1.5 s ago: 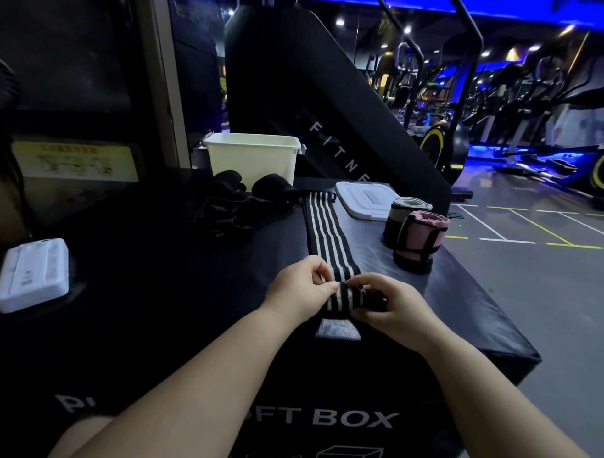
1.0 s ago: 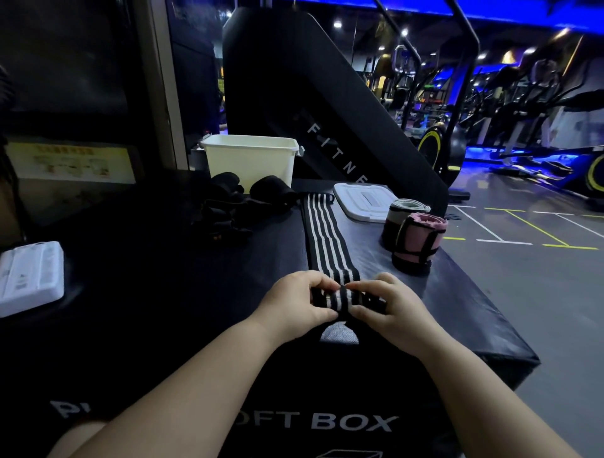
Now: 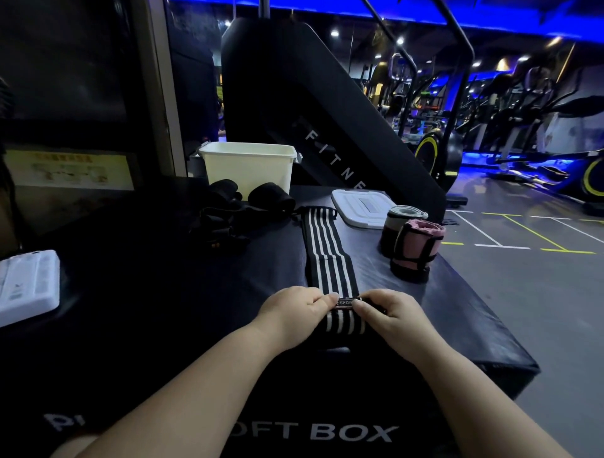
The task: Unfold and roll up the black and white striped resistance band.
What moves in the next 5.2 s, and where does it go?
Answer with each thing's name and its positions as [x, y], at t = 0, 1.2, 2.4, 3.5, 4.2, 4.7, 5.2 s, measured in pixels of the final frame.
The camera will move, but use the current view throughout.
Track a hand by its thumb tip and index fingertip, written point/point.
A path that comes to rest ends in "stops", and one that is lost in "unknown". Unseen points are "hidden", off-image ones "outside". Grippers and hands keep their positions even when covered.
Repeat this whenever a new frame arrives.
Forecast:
left hand: [335, 290]/[313, 317] [336, 291]/[324, 308] [336, 291]/[329, 297] [337, 284]/[331, 295] [338, 281]/[332, 298] [337, 281]/[328, 298] [332, 280]/[321, 294]
right hand: [351, 302]/[352, 312] [342, 325]/[348, 311] [341, 265]/[351, 272] [326, 274]/[326, 249] [314, 256]/[307, 239] [307, 253]/[305, 234] [309, 240]/[308, 226]

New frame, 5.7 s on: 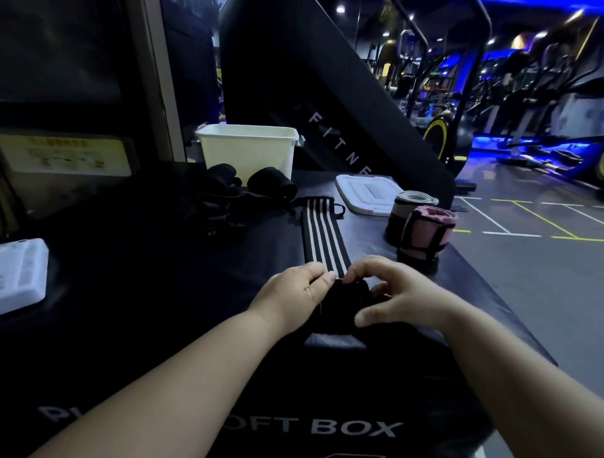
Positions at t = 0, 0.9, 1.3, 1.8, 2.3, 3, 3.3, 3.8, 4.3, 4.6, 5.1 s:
black and white striped resistance band: [332, 268] [336, 266] [333, 259] [330, 258] [330, 247] [331, 250] [329, 259] [331, 264] [332, 263] [333, 260] [330, 267]
left hand: [335, 272]/[324, 288] [342, 297]/[341, 275] [335, 280]/[334, 265] [331, 268]/[323, 265] [325, 262]/[331, 243] [331, 253]/[326, 255] [331, 284]/[327, 252] [332, 292]/[328, 258] [332, 278]/[326, 258] [329, 266]/[323, 257] [326, 256]/[316, 263]
right hand: [352, 314]/[344, 283] [348, 295]/[345, 275] [343, 277]/[346, 266] [343, 267]/[340, 266] [338, 265]/[335, 238] [338, 275]/[339, 259] [341, 297]/[342, 257] [341, 296]/[341, 261] [346, 302]/[344, 266] [342, 296]/[343, 265] [341, 284]/[342, 266]

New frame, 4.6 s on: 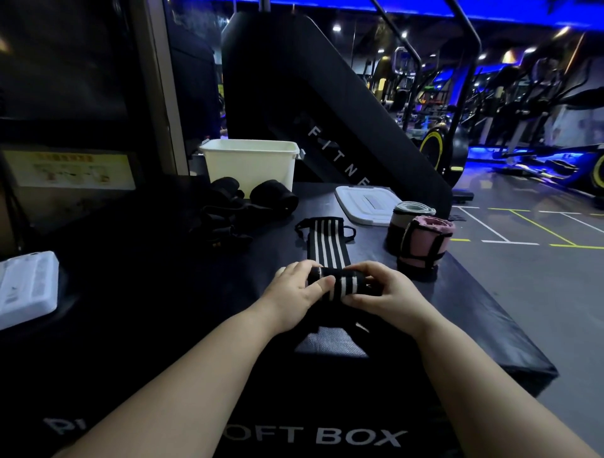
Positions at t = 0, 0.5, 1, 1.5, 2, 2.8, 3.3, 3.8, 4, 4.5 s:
black and white striped resistance band: [334, 269] [332, 275] [331, 276] [332, 277] [332, 277] [332, 271] [334, 274] [335, 281] stops
left hand: [331, 275]/[324, 266] [327, 265]/[318, 272] [325, 270]/[325, 266] [321, 264]/[316, 278] [322, 270]/[326, 271] [332, 287]/[326, 265] [330, 269]/[325, 269] [328, 265]/[326, 268] [327, 266]/[325, 265] [326, 268]/[329, 259]
right hand: [343, 304]/[343, 274] [343, 291]/[343, 274] [339, 288]/[347, 277] [345, 282]/[345, 271] [344, 280]/[349, 272] [343, 291]/[342, 262] [343, 292]/[344, 266] [344, 278]/[348, 264] [348, 274]/[351, 268] [345, 282]/[347, 264]

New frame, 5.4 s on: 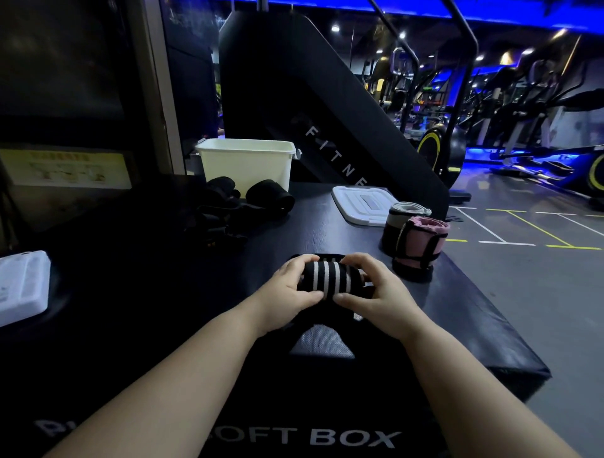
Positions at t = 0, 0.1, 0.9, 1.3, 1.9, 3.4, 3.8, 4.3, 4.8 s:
black and white striped resistance band: [330, 279] [330, 278] [335, 275] [336, 272] [333, 263] [330, 269] [333, 270] stops
left hand: [325, 292]/[321, 255] [324, 285]/[321, 252] [321, 283]/[320, 252] [321, 269]/[303, 263] [339, 278]/[328, 240] [332, 282]/[323, 246] [335, 286]/[327, 246] [338, 288]/[325, 235] [344, 295]/[339, 249]
right hand: [334, 300]/[337, 264] [335, 292]/[337, 263] [339, 281]/[348, 268] [347, 278]/[353, 273] [339, 288]/[344, 258] [340, 230]/[331, 253] [339, 236]/[330, 237] [342, 245]/[335, 234] [342, 235]/[337, 242]

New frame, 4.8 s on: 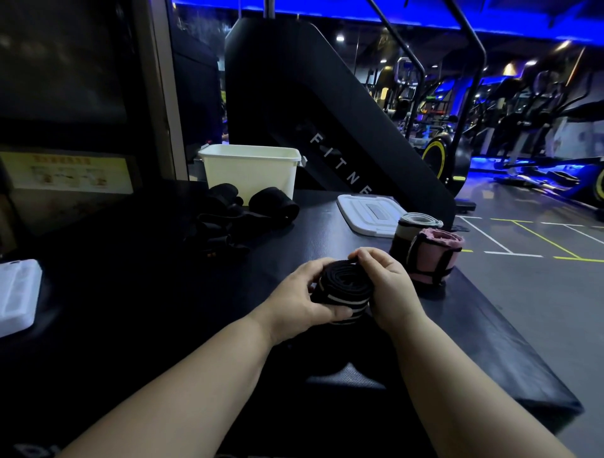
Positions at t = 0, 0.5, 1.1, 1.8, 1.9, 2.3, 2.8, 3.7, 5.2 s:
black and white striped resistance band: [343, 291] [338, 290] [329, 286] [316, 280] [315, 280] [318, 281] [324, 283] [332, 279] [352, 277]
left hand: [353, 315]/[348, 264] [348, 307]/[340, 266] [337, 295]/[331, 264] [334, 279]/[317, 254] [330, 277]/[314, 254] [328, 278]/[316, 254] [334, 283]/[322, 254] [339, 284]/[330, 251] [342, 275]/[318, 269]
right hand: [351, 249]/[346, 257] [352, 248]/[345, 258] [352, 275]/[348, 272] [343, 278]/[342, 290] [335, 281]/[339, 289] [338, 285]/[346, 262] [333, 292]/[324, 260] [339, 274]/[327, 260] [356, 257]/[344, 267]

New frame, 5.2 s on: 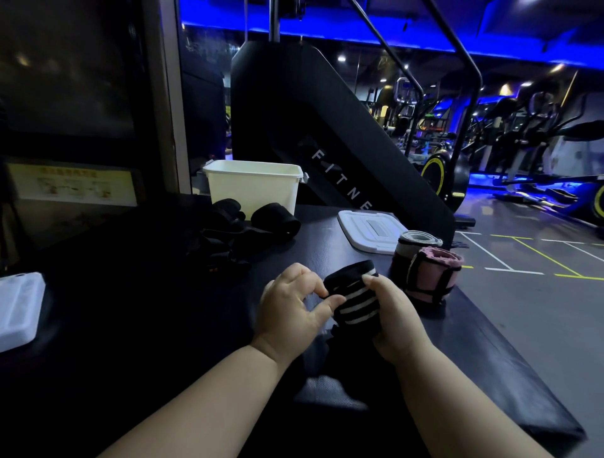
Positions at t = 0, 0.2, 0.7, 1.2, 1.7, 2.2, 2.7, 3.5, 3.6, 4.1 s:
black and white striped resistance band: [353, 296] [357, 294] [348, 296] [345, 295] [338, 298] [338, 287] [332, 297] [326, 298] stops
left hand: [343, 293]/[319, 287] [349, 297]/[327, 292] [329, 279]/[320, 298] [327, 292]/[329, 262] [335, 295]/[329, 273] [322, 275]/[322, 260] [314, 283]/[322, 280] [317, 279]/[313, 276] [319, 275]/[317, 273] [308, 275]/[317, 267]
right hand: [357, 276]/[345, 285] [363, 275]/[348, 284] [354, 273]/[343, 285] [344, 280]/[346, 278] [341, 294]/[339, 278] [328, 308]/[344, 269] [331, 312]/[353, 276] [325, 315]/[341, 282] [319, 316]/[339, 279] [337, 313]/[346, 268]

